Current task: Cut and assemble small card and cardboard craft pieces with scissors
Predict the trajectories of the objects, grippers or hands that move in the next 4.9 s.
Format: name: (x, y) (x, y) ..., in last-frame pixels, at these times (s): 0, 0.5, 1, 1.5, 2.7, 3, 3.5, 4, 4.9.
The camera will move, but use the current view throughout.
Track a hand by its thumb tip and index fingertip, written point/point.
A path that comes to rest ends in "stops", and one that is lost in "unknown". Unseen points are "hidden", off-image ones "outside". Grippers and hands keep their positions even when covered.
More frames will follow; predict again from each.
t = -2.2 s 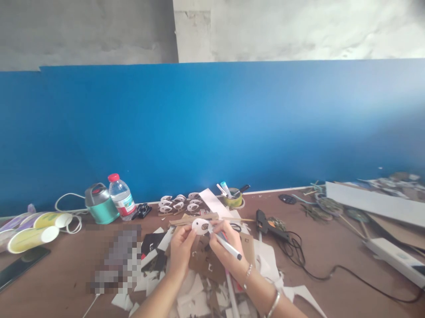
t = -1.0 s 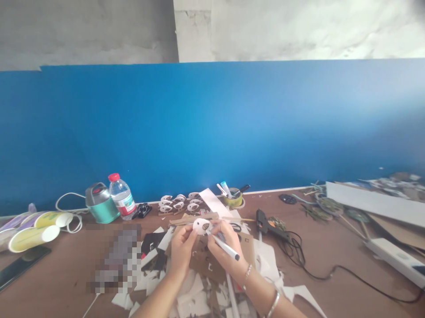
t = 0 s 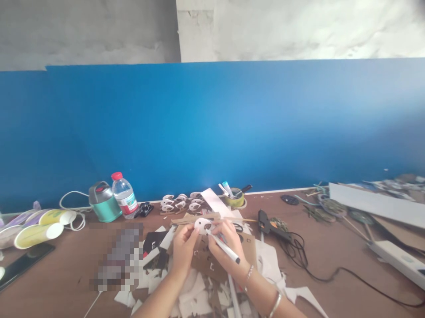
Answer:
small white card craft piece: (203, 226) (203, 226) (203, 227) (203, 227) (211, 229) (205, 226) stops
white marker pen with black end: (226, 248) (225, 248) (225, 248) (225, 247) (221, 241) (220, 240) (228, 246) stops
left hand: (198, 228)/(199, 226) (199, 228)/(200, 226) (199, 228)/(200, 226) (200, 228)/(200, 226) (200, 229)/(201, 229) (203, 228)/(201, 235) (202, 227)/(201, 230) stops
right hand: (215, 237)/(215, 239) (214, 238)/(213, 239) (216, 239)/(215, 240) (215, 238)/(214, 240) (213, 238)/(214, 221) (212, 237)/(212, 224) (217, 236)/(217, 235) stops

